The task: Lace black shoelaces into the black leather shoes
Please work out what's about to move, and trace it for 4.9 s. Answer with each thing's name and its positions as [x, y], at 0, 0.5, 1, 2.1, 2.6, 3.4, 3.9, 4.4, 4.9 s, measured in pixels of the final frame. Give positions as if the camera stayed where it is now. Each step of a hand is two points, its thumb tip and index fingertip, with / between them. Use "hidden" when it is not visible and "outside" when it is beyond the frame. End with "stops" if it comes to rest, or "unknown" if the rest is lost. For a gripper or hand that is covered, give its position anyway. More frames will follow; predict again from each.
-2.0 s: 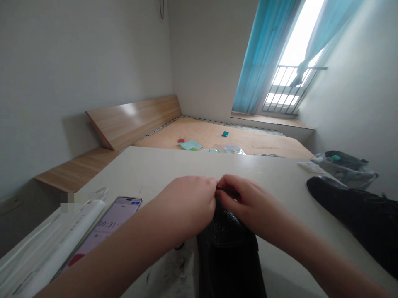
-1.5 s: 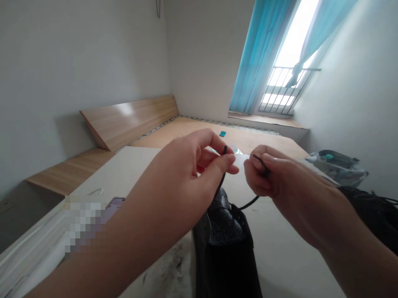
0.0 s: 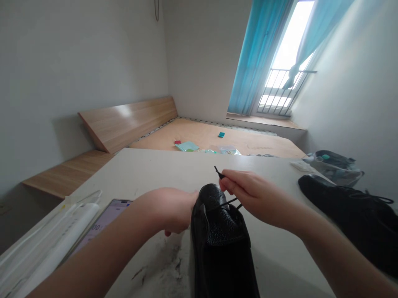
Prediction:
black shoelace: [225, 203] [223, 205] [227, 202] [233, 197] [244, 221] [237, 179] [247, 156] [248, 171] [224, 205]
left hand: [195, 214]/[203, 203] [200, 206]/[200, 216] [206, 191]/[199, 200] [203, 169]/[208, 163] [212, 204]/[225, 203] [218, 187]/[225, 192] [241, 193]/[240, 192] [234, 151]/[223, 182] [184, 126]/[180, 143]
right hand: [223, 181]/[227, 193] [218, 186]/[222, 196] [213, 175]/[213, 186] [277, 132]/[280, 156] [253, 214]/[277, 237] [267, 137]/[281, 151] [262, 137]/[267, 148] [270, 133]/[269, 145] [272, 136]/[266, 142]

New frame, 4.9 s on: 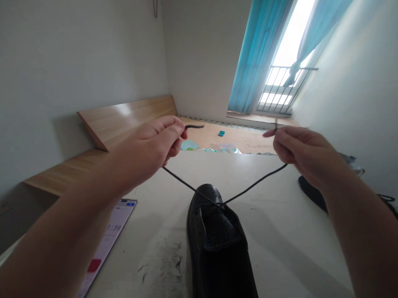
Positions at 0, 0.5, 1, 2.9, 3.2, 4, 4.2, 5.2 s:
black shoelace: [223, 204] [220, 204] [222, 207] [240, 219] [199, 200] [200, 218] [200, 220] [243, 174]
left hand: [182, 125]/[178, 141] [204, 186]/[206, 196] [223, 195]/[203, 212] [202, 163]/[216, 180] [194, 178]/[198, 190] [192, 216]/[185, 233] [191, 219]/[185, 233] [231, 181]/[242, 196]
right hand: [272, 134]/[265, 140] [244, 218]/[241, 231] [241, 221]/[249, 232] unknown

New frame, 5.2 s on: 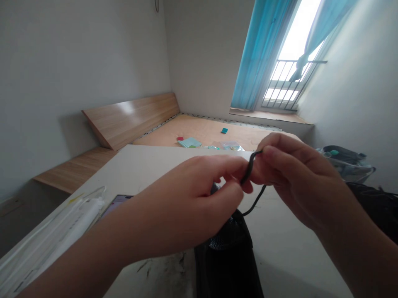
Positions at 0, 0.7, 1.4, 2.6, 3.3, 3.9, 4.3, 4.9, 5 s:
black shoelace: [250, 170] [238, 194] [253, 187] [238, 201] [211, 219] [235, 189] [246, 189] [228, 172] [229, 186]
left hand: [237, 177]/[249, 192] [247, 163]/[250, 172] [255, 170]/[265, 169] [228, 182]/[244, 176] [227, 232]/[228, 228] [239, 200]/[232, 191] [234, 193]/[229, 210] [218, 151]/[226, 168] [218, 151]/[227, 169]
right hand: [254, 150]/[259, 164] [260, 154]/[264, 183] [252, 158]/[254, 154] [239, 190]/[240, 204] [213, 207]/[219, 236] [229, 161]/[238, 181] [245, 149]/[241, 166] [268, 174]/[272, 188] [256, 205]/[261, 211]

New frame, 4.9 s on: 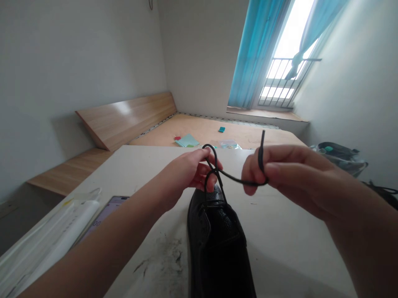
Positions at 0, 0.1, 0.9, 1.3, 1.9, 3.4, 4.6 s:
black shoelace: [220, 171] [221, 184] [218, 172] [222, 184] [223, 200] [216, 203] [212, 202]
left hand: [211, 150]/[219, 167] [211, 150]/[220, 168] [220, 145]/[232, 175] [212, 141]/[208, 168] [170, 122]/[153, 145] [199, 227]/[190, 247] [193, 218]/[185, 228]
right hand: [256, 171]/[260, 185] [245, 202]/[249, 208] [218, 193]/[212, 201] [236, 179]/[228, 190] [288, 133]/[275, 132] [244, 219]/[254, 236] [244, 222]/[231, 223]

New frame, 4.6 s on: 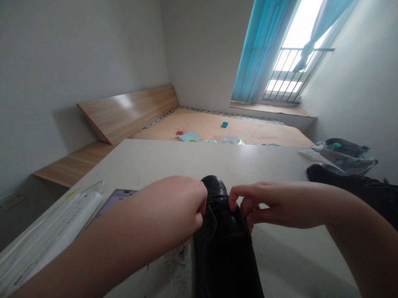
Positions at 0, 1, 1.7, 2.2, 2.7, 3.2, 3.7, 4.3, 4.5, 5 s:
black shoelace: [219, 199] [232, 209] [248, 209] [245, 199] [261, 169] [232, 184] [229, 192] [231, 198] [222, 198] [231, 188]
left hand: [199, 215]/[191, 225] [213, 224]/[210, 234] [239, 157]/[225, 169] [270, 144]/[249, 163] [276, 194]/[255, 196] [243, 168]/[230, 204] [235, 186]/[246, 185] [228, 183]/[242, 174] [233, 186]/[246, 185] [228, 187]/[241, 200]
right hand: [254, 221]/[239, 221] [245, 220]/[243, 224] [263, 185]/[259, 203] [272, 171]/[277, 186] [254, 159]/[254, 172] [239, 174]/[244, 187] [223, 205]/[231, 215] [229, 209]/[246, 226] [222, 202]/[233, 215] [230, 198]/[234, 210]

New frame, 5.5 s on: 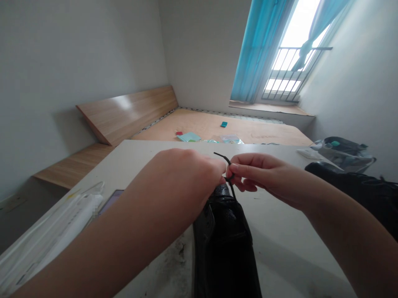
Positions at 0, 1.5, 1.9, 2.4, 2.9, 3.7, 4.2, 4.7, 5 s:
black shoelace: [229, 179] [233, 200] [227, 207] [230, 208] [229, 207] [241, 205] [236, 205] [233, 200] [228, 200]
left hand: [220, 181]/[221, 190] [236, 197]/[222, 214] [195, 209]/[186, 227] [210, 235]/[204, 243] [216, 195]/[199, 222] [237, 208]/[240, 207] [236, 207]/[233, 211] [227, 201]/[224, 206] [216, 200]/[213, 205]
right hand: [226, 169]/[230, 183] [231, 197]/[246, 206] [261, 204]/[265, 212] [254, 196]/[237, 182] [240, 199]/[244, 220] [237, 213]/[242, 220] [232, 214]/[242, 217] [230, 206]/[240, 209] [239, 201]/[248, 211]

